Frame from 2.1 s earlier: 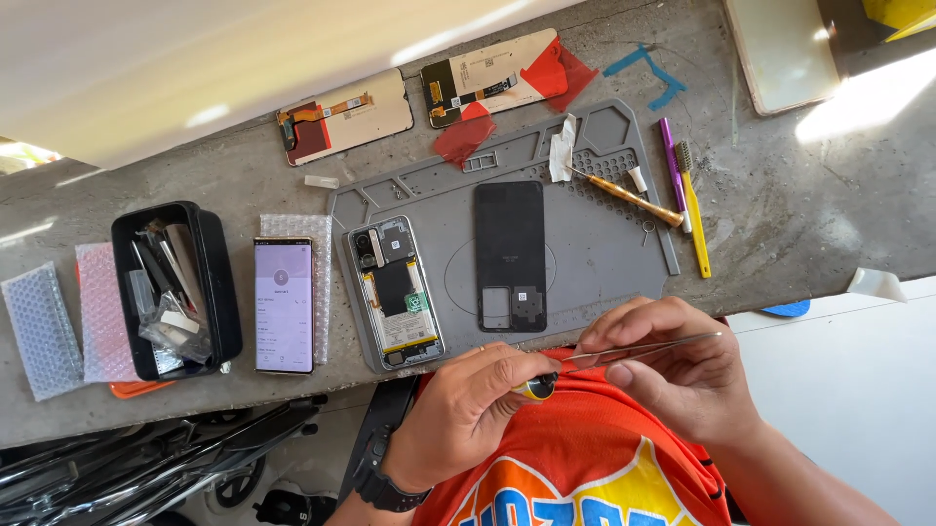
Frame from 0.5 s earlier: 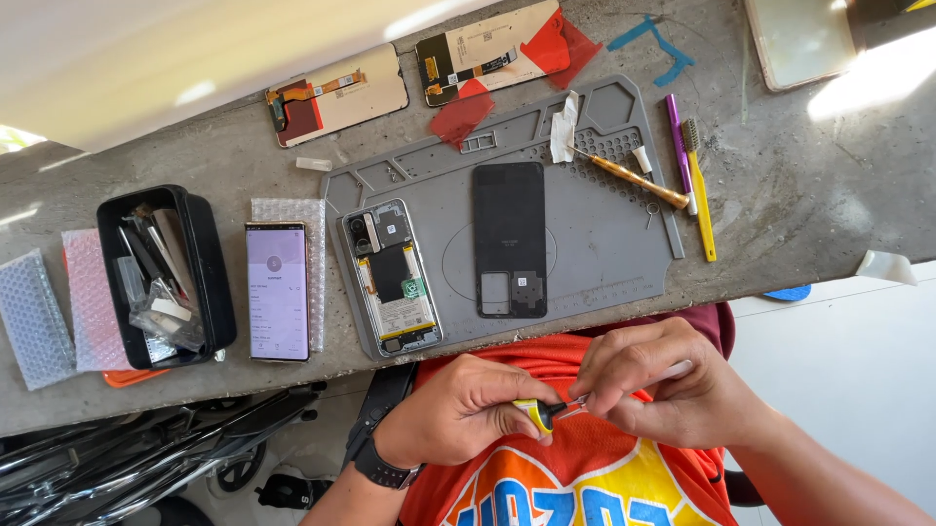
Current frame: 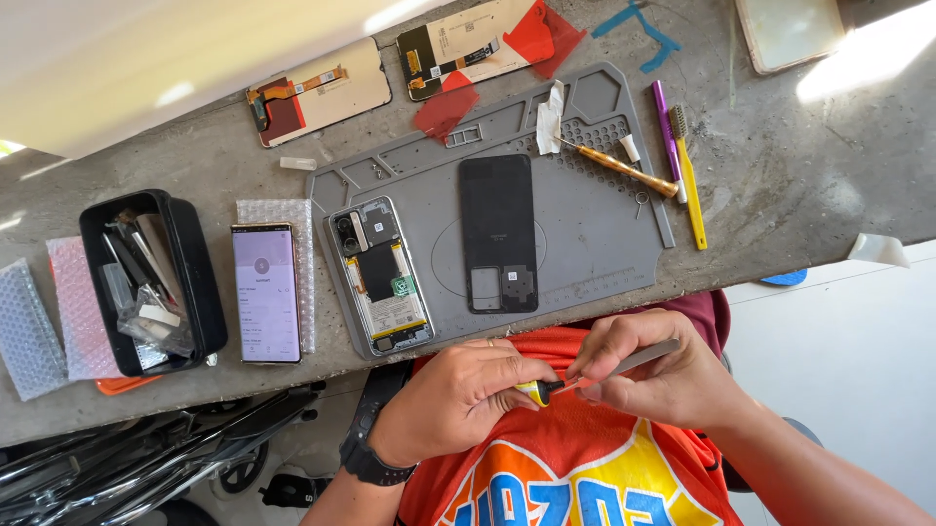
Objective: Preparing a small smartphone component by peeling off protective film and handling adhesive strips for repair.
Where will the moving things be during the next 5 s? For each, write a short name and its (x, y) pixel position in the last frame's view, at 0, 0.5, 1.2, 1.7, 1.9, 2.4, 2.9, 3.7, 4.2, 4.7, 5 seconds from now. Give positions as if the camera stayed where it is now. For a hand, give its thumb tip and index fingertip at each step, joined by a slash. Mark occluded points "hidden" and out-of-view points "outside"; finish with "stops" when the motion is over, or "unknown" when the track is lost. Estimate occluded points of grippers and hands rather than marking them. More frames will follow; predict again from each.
metal tweezers: (626, 364) (630, 352) (656, 357) (653, 360) (658, 345) (623, 206) (605, 196) stops
yellow glue tube with black nozzle: (532, 392) (544, 379) (540, 384) (530, 375) (523, 374) (524, 358) (498, 338) (471, 374) (468, 367) stops
left hand: (538, 397)/(555, 377) (537, 363)/(553, 350) (536, 378)/(563, 360) (529, 369)/(551, 346) (537, 389)/(546, 352) (528, 373)/(521, 338) (505, 356)/(482, 331) (449, 377)/(440, 363) (444, 379)/(437, 363) (463, 390)/(450, 371) (460, 386)/(445, 371)
right hand: (581, 390)/(589, 384) (591, 365)/(605, 361) (616, 373)/(633, 364) (611, 381)/(613, 363) (628, 357)/(622, 344) (613, 240)/(629, 204) (538, 339)/(529, 314) (491, 350)/(480, 346) (503, 350)/(481, 352) (494, 358)/(483, 361) (493, 358)/(482, 361)

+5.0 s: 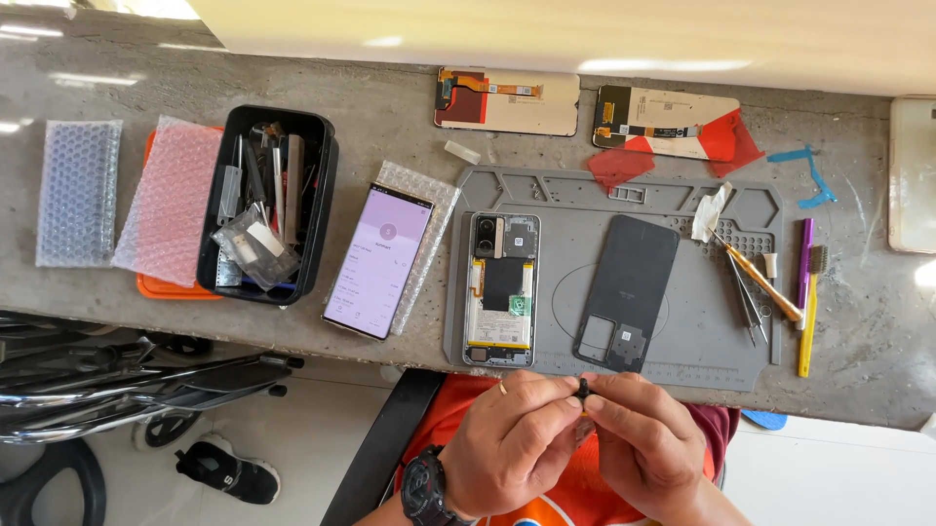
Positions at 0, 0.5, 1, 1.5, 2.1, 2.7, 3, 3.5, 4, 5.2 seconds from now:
yellow glue tube with black nozzle: (582, 408) (578, 409) (571, 401) (566, 392) (609, 369) (629, 348) (645, 332) (694, 360) (686, 358) (684, 347)
opened smartphone with exposed internals: (502, 289) (502, 289) (502, 289) (502, 289) (502, 289) (512, 284) (529, 293) (576, 338) (598, 361) (627, 351)
left hand: (584, 425)/(578, 405) (572, 419)/(571, 400) (566, 414)/(564, 394) (555, 398)/(555, 386) (516, 351)/(518, 330) (541, 319)/(475, 252) (550, 303)/(504, 265) (528, 289)/(620, 305) (578, 315)/(621, 291) (617, 329)/(640, 293)
right hand: (596, 406)/(595, 407) (587, 403)/(590, 402) (579, 401)/(586, 400) (587, 386)/(583, 387) (625, 363)/(615, 336) (641, 335)/(631, 316) (658, 317)/(644, 294) (704, 342)/(701, 336) (699, 339)/(689, 331) (687, 329)/(677, 318)

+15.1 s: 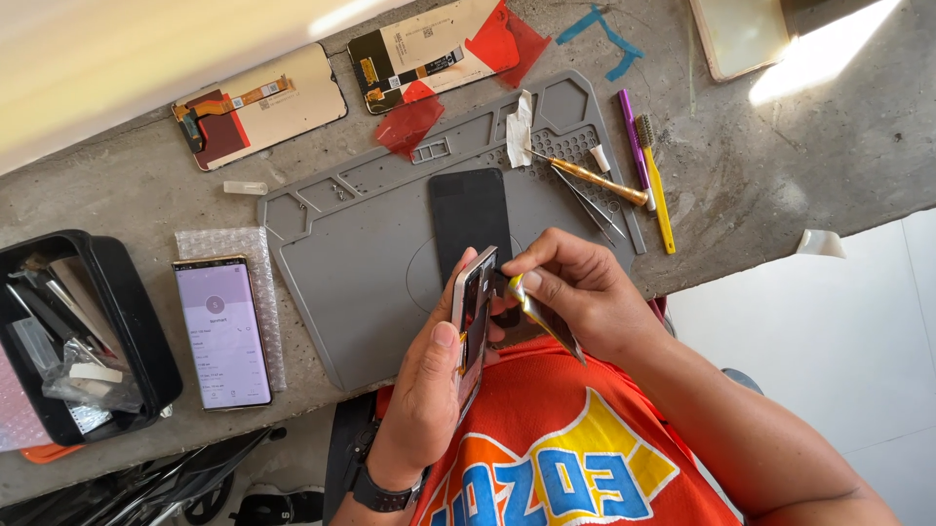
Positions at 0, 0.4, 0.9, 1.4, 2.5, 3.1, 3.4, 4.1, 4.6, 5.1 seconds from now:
yellow glue tube with black nozzle: (537, 307) (535, 307) (547, 316) (532, 320) (523, 322) (525, 322) (528, 322) (534, 317) (534, 316) (533, 325)
left hand: (441, 319)/(469, 257) (424, 315)/(457, 257) (402, 299)/(494, 285) (412, 308)/(494, 281) (432, 323)/(489, 289) (438, 336)/(486, 276) (438, 340)/(486, 278) (445, 345)/(485, 275) (445, 346)/(488, 277) (436, 339)/(492, 290)
right hand: (523, 277)/(511, 274) (521, 277)/(506, 274) (544, 291)/(518, 286) (531, 294)/(515, 290) (517, 294)/(507, 287) (517, 296)/(507, 286) (517, 295)/(507, 286) (522, 286)/(511, 279) (522, 284)/(509, 277) (515, 293)/(505, 290)

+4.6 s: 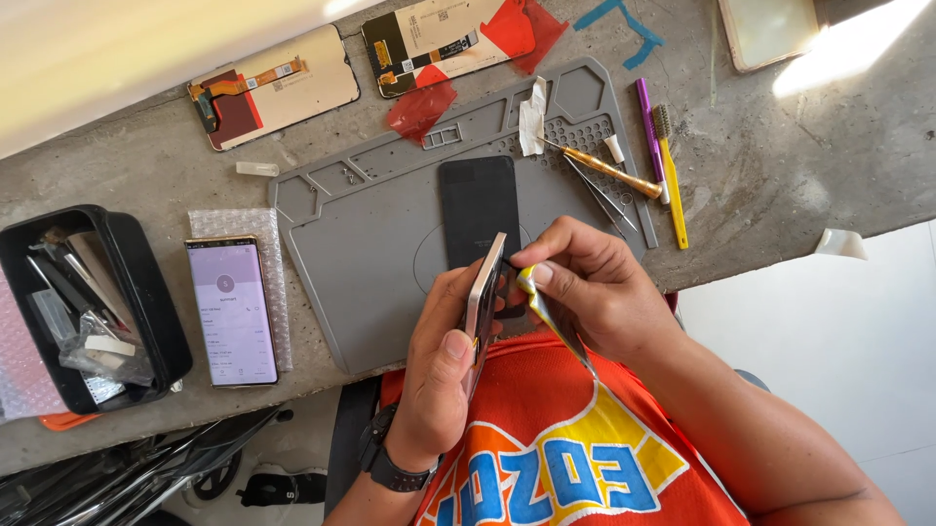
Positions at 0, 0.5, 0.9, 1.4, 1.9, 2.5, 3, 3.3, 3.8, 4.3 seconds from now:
yellow glue tube with black nozzle: (544, 304) (543, 313) (541, 321) (539, 328) (537, 337) (536, 347) (536, 352) (536, 356) (533, 364) (531, 377)
opened smartphone with exposed internals: (484, 311) (477, 315) (472, 315) (469, 314) (464, 316) (460, 319) (460, 320) (458, 318) (451, 317) (440, 320)
left hand: (454, 328)/(498, 263) (445, 322)/(502, 276) (438, 314)/(492, 264) (439, 319)/(494, 276) (432, 322)/(488, 276) (428, 325)/(476, 271) (426, 324)/(478, 270) (421, 323)/(468, 267) (414, 329)/(464, 267) (406, 329)/(457, 265)
right hand: (533, 272)/(520, 264) (526, 280)/(516, 277) (521, 288)/(512, 287) (519, 296)/(510, 295) (515, 304)/(507, 303) (513, 314)/(505, 313) (513, 318)/(505, 319) (512, 323)/(504, 324) (510, 329)/(498, 328) (504, 338)/(493, 340)

